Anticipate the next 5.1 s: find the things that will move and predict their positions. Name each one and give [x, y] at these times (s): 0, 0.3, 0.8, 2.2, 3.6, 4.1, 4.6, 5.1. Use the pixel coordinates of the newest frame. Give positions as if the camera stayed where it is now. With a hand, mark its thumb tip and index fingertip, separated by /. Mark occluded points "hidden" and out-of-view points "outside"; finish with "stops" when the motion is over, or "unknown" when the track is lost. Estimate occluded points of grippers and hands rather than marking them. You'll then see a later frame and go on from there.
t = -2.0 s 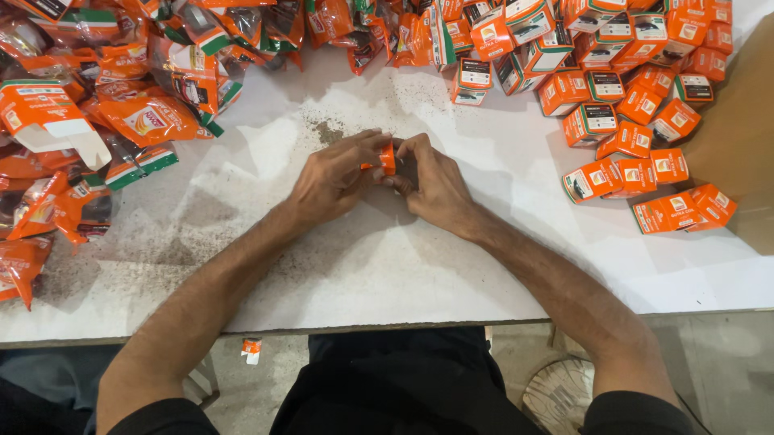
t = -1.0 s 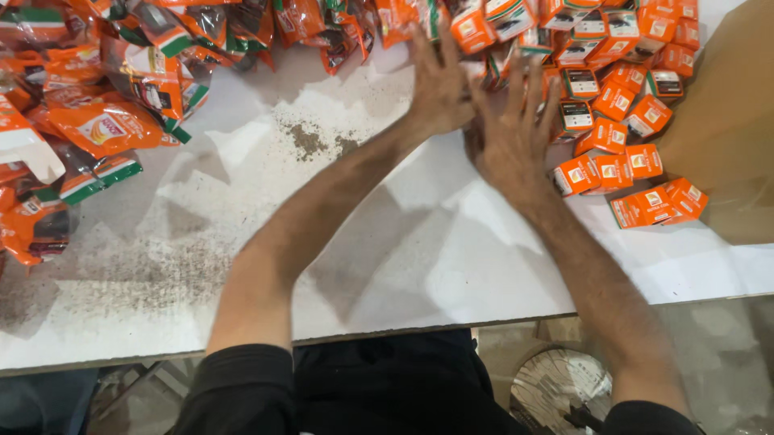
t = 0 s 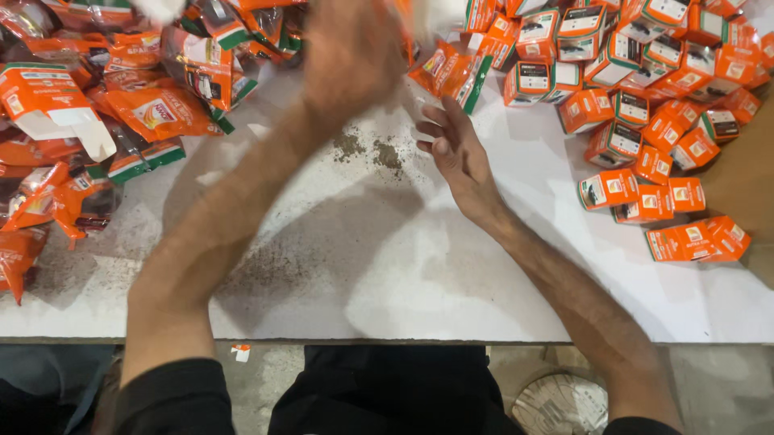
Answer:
small orange carton: [421, 17] [485, 110] [432, 140] [400, 152] [402, 156] [412, 117] [422, 76] [422, 76]
small orange carton: hidden [244, 165] [244, 165] [244, 165] [244, 165] [400, 113] [421, 132] [407, 160]
orange and green plastic pouch: [451, 75] [451, 75] [408, 60] [398, 151] hidden hidden hidden hidden
orange and green plastic pouch: hidden hidden hidden hidden hidden hidden [405, 36] [395, 153]
left hand: [380, 39]/[374, 8] [418, 135]/[439, 91] [412, 82]/[416, 42] [383, 141]/[399, 140] [378, 183]/[397, 160] [374, 160]/[369, 110] [411, 43]/[414, 1] [393, 169]/[393, 146]
right hand: [440, 145]/[447, 100] [473, 113]/[479, 96] [426, 169]/[436, 131] [413, 182]/[404, 141] [408, 177]/[405, 150] [401, 158]/[421, 103] [413, 157]/[433, 118] [408, 170]/[411, 119]

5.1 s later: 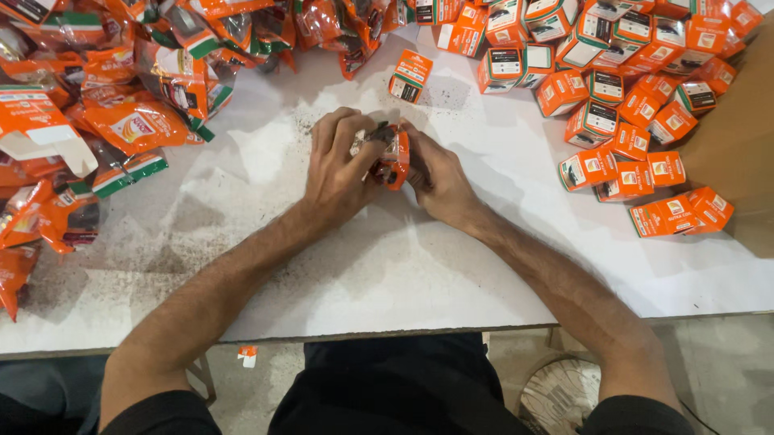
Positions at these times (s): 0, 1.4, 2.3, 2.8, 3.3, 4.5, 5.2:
small orange carton: [410, 75] [410, 75] [410, 75] [422, 48] hidden hidden hidden
small orange carton: [400, 160] [376, 161] [386, 162] [403, 89] hidden hidden hidden
small orange carton: hidden hidden hidden hidden [379, 10] [399, 153] [402, 164]
orange and green plastic pouch: hidden hidden hidden hidden hidden [359, 165] [389, 158]
left hand: [389, 168]/[387, 146] [374, 156]/[374, 146] [370, 184]/[379, 173] unknown
right hand: [404, 168]/[402, 118] [390, 190]/[382, 159] [388, 188]/[395, 129] [396, 116]/[404, 73] [415, 58]/[410, 53] [400, 177]/[408, 131] [389, 183]/[394, 138]

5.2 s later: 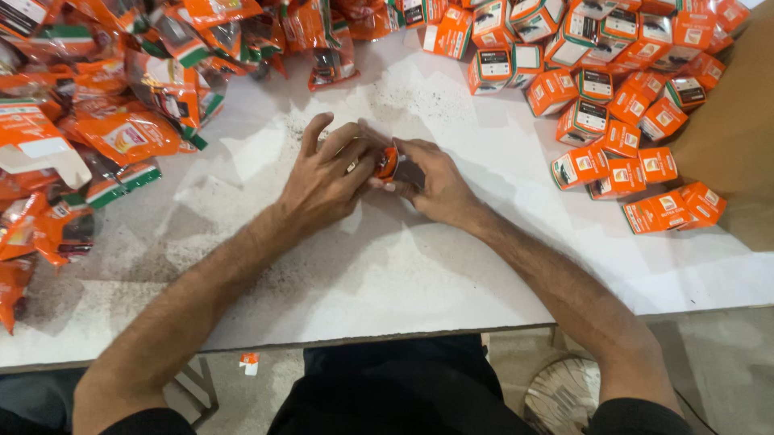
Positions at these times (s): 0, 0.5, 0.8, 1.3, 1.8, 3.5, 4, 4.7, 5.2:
small orange carton: [397, 167] [383, 158] [377, 159] [375, 162] [377, 164] hidden hidden hidden hidden
small orange carton: hidden hidden hidden hidden hidden [352, 26] [391, 135] [402, 157] [389, 150]
orange and green plastic pouch: [333, 60] [333, 60] [333, 60] [333, 60] [333, 60] hidden hidden [384, 153] [385, 149]
left hand: [381, 176]/[381, 153] [375, 144]/[361, 120] [367, 169]/[358, 140] [360, 156]/[363, 147] [374, 157]/[370, 143] [349, 22]/[327, 0] [341, 83]/[358, 65] [383, 179]/[390, 141] [388, 149]/[383, 133]
right hand: [385, 187]/[388, 142] [384, 187]/[392, 138] [385, 188]/[392, 137] [386, 188]/[380, 149] [387, 187]/[389, 157] [391, 148]/[417, 92] [386, 164]/[394, 118] [382, 180]/[385, 145] [380, 181]/[395, 128]

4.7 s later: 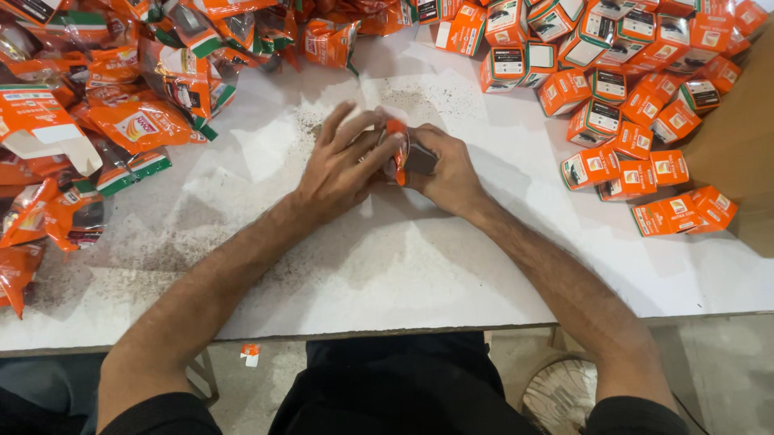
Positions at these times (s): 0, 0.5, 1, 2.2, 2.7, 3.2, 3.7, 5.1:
small orange carton: [411, 155] [397, 147] [390, 146] [393, 151] [431, 72] stops
small orange carton: hidden hidden hidden hidden hidden [332, 3] [408, 140] [413, 151]
orange and green plastic pouch: [331, 43] [331, 43] [331, 43] [331, 43] [331, 43] [331, 43] [331, 43] [411, 145]
left hand: [391, 176]/[400, 138] [397, 146]/[392, 129] [359, 134]/[387, 136] [378, 179]/[388, 154] unknown
right hand: [390, 177]/[394, 142] [388, 178]/[405, 125] [391, 177]/[397, 144] [397, 173]/[392, 128] [414, 148]/[423, 97] [390, 154]/[436, 79] [390, 176]/[400, 119] [395, 179]/[402, 128]

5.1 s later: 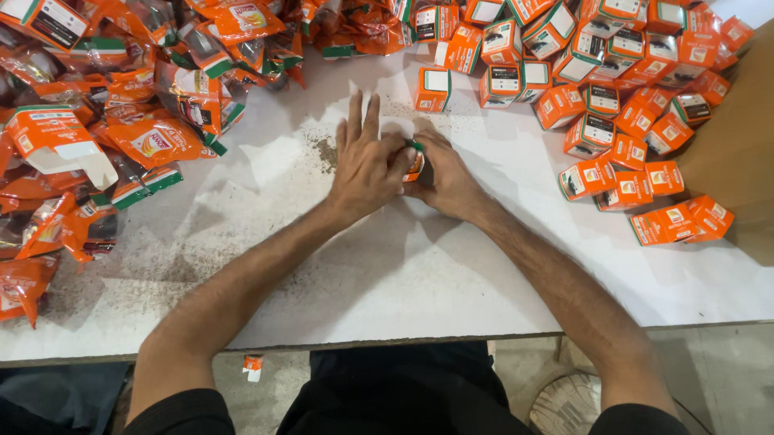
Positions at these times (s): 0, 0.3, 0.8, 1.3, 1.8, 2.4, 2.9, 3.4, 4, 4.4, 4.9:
small orange carton: [415, 164] [402, 158] [395, 164] [394, 160] [398, 157] [407, 146] [467, 105] stops
small orange carton: hidden hidden hidden hidden hidden hidden [373, 25] [400, 141] [392, 162] [401, 174] [390, 165]
orange and green plastic pouch: [412, 158] [397, 152] hidden hidden hidden hidden hidden hidden hidden hidden hidden
orange and green plastic pouch: hidden hidden hidden hidden hidden hidden hidden [357, 68] [358, 145] [387, 158] [384, 162]
left hand: [410, 157]/[403, 147] [395, 154]/[381, 133] [387, 150]/[380, 147] [392, 145]/[398, 136] [392, 173]/[392, 160] [389, 166]/[403, 134] [367, 66]/[382, 22] [358, 85]/[358, 55] [359, 174]/[348, 139] [373, 186]/[392, 160] [381, 162]/[361, 141]
right hand: [398, 192]/[404, 142] [399, 190]/[420, 127] [403, 184]/[399, 146] [399, 180]/[402, 147] [396, 181]/[418, 150] [415, 166]/[408, 130] [413, 143]/[440, 87] [395, 171]/[411, 125] [391, 185]/[395, 149] [387, 193]/[392, 149] [389, 189]/[399, 146]

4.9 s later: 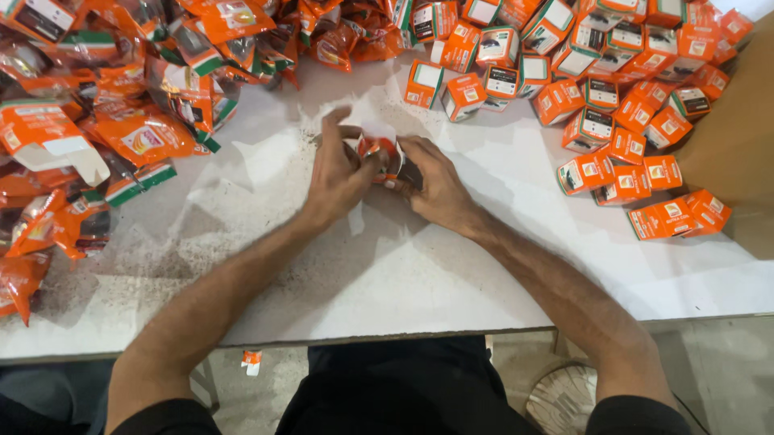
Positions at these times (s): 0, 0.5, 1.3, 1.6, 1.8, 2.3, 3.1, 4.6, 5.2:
small orange carton: [387, 160] [384, 157] [389, 159] [388, 162] [386, 161] [507, 67] hidden hidden hidden
small orange carton: hidden hidden hidden hidden hidden hidden hidden [383, 88] [380, 165]
orange and green plastic pouch: hidden hidden hidden hidden hidden hidden hidden [281, 85] [301, 145]
left hand: [378, 157]/[357, 136] [372, 156]/[381, 140] [378, 172]/[383, 151] [373, 181]/[383, 167] [371, 181]/[384, 163] [482, 157]/[444, 74] unknown
right hand: [386, 184]/[396, 141] [392, 185]/[388, 149] [386, 179]/[411, 146] [386, 181]/[408, 144] [390, 179]/[395, 138] [537, 186]/[609, 129] [528, 150]/[581, 94] [360, 132]/[375, 88] [376, 193]/[385, 144]

